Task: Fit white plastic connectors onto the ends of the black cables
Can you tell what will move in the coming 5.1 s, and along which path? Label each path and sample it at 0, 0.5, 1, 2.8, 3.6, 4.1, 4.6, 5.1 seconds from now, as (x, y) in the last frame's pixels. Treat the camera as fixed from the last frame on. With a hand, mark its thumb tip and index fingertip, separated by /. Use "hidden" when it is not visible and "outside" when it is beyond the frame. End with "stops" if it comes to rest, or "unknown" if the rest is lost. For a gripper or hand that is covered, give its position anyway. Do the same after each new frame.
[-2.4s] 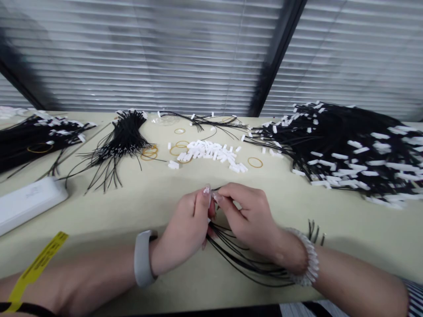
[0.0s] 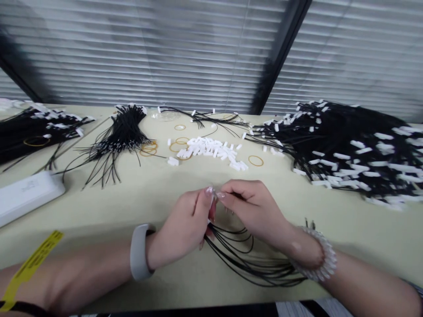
black cable bundle with white connectors: (233, 247) (232, 228) (230, 228) (228, 213) (229, 234) (229, 235) (230, 233) (225, 212)
left hand: (214, 188)/(211, 218) (204, 177)/(207, 201) (202, 176)/(206, 200) (192, 168)/(201, 187) (208, 179)/(210, 205) (208, 179)/(211, 206) (208, 177)/(211, 204) (201, 173)/(205, 196)
right hand: (218, 195)/(219, 209) (236, 199)/(261, 215) (232, 209)/(259, 223) (306, 181)/(309, 137) (232, 192)/(226, 201) (232, 193)/(223, 198) (237, 192)/(234, 197) (244, 215)/(256, 229)

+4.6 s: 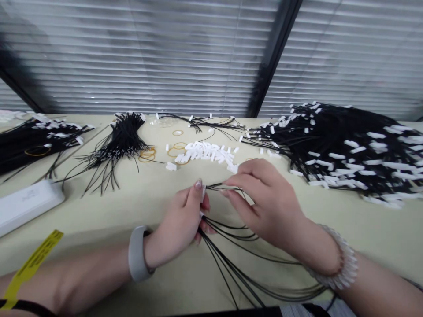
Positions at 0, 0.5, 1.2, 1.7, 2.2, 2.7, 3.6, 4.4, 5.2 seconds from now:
black cable bundle with white connectors: (227, 236) (222, 215) (228, 219) (232, 228) stops
left hand: (204, 181)/(208, 207) (197, 177)/(202, 200) (198, 177)/(204, 202) (204, 180)/(207, 208) stops
right hand: (232, 195)/(230, 199) (241, 218)/(253, 231) (321, 136)/(328, 119) (235, 193)/(233, 203) (232, 190)/(236, 204) (233, 193)/(243, 209) (234, 194)/(247, 209) stops

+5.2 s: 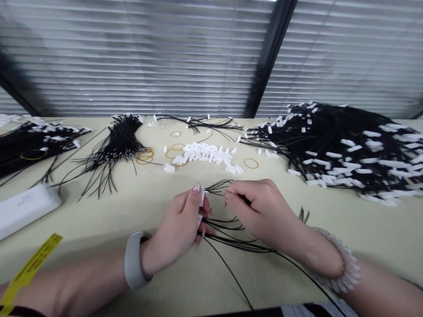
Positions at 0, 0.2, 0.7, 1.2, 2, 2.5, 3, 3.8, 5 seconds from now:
black cable bundle with white connectors: (228, 231) (228, 230) (227, 230) (228, 230) (228, 235) (226, 223) (215, 213) (213, 213) (223, 231)
left hand: (205, 187)/(207, 209) (204, 187)/(207, 209) (204, 187)/(207, 208) (204, 186)/(207, 209) (210, 191)/(209, 217) (199, 183)/(203, 204) (191, 180)/(197, 197) (190, 179)/(198, 200) (195, 179)/(200, 202)
right hand: (231, 197)/(246, 210) (231, 196)/(245, 210) (232, 199)/(245, 212) (232, 197)/(244, 210) (221, 198)/(222, 211) (233, 186)/(231, 191) (219, 222)/(229, 231) (209, 224)/(225, 245) (228, 202)/(223, 207)

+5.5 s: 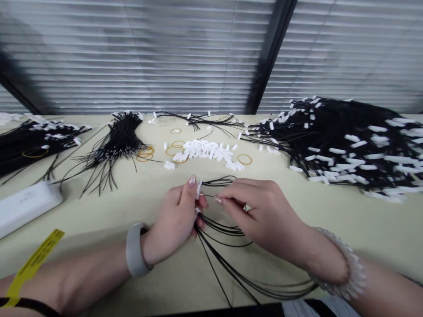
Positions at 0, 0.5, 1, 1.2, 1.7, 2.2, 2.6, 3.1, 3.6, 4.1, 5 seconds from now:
black cable bundle with white connectors: (223, 232) (224, 232) (222, 232) (221, 233) (224, 231) (214, 213) (212, 213) (214, 211) (218, 210) (223, 216) (222, 229)
left hand: (199, 180)/(204, 204) (200, 180)/(205, 205) (200, 180)/(205, 204) (200, 178)/(205, 205) (198, 176)/(204, 200) (194, 176)/(199, 194) (194, 176)/(200, 193) (195, 176)/(200, 193) (194, 175)/(198, 191) (194, 175)/(199, 192) (199, 177)/(203, 198)
right hand: (227, 200)/(217, 206) (228, 200)/(217, 209) (228, 203)/(218, 212) (223, 202)/(218, 214) (226, 196)/(221, 196) (222, 230)/(236, 245) (218, 228)/(233, 241) (224, 221)/(234, 237) (239, 207)/(246, 220) (305, 147)/(327, 97) (227, 195)/(236, 210)

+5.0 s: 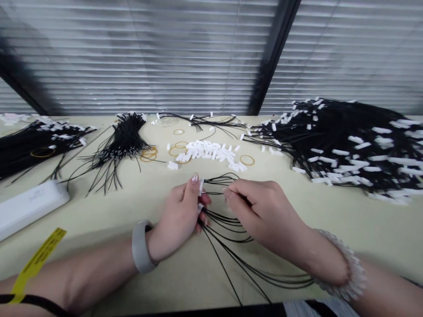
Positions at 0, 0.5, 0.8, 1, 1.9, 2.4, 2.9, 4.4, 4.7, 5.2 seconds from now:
black cable bundle with white connectors: (226, 229) (224, 229) (226, 236) (226, 238) (226, 233) (220, 206) (218, 206) (228, 216) (227, 221) (225, 222)
left hand: (203, 177)/(207, 198) (202, 177)/(206, 197) (203, 179)/(207, 203) (203, 182)/(207, 208) (209, 181)/(211, 199) (194, 171)/(198, 186) (188, 169)/(196, 185) (202, 177)/(202, 192) (202, 179)/(203, 195) (201, 178)/(204, 198)
right hand: (231, 195)/(240, 210) (227, 197)/(238, 213) (220, 201)/(227, 215) (219, 204)/(230, 218) (226, 193)/(227, 197) (230, 226)/(247, 240) (215, 230)/(230, 249) (244, 197)/(234, 194) (237, 196)/(236, 206) (235, 200)/(234, 210)

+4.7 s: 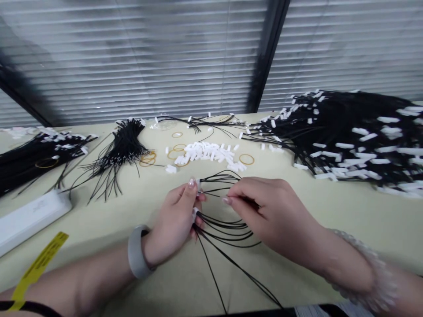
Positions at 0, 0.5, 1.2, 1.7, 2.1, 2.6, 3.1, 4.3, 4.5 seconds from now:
black cable bundle with white connectors: (225, 224) (223, 225) (221, 233) (219, 211) (217, 209) (221, 207) (220, 215) (222, 226) (221, 228)
left hand: (199, 182)/(201, 198) (197, 180)/(202, 201) (209, 185)/(209, 206) (199, 178)/(202, 192) (199, 177)/(205, 193) (193, 175)/(202, 192) (198, 178)/(205, 196) (205, 185)/(207, 204) (206, 186)/(209, 203)
right hand: (234, 197)/(234, 208) (232, 202)/(231, 212) (220, 203)/(221, 213) (223, 235)/(236, 241) (230, 218)/(242, 234) (277, 152)/(270, 139) (231, 194)/(230, 202) (221, 199)/(227, 210) (220, 197)/(223, 207)

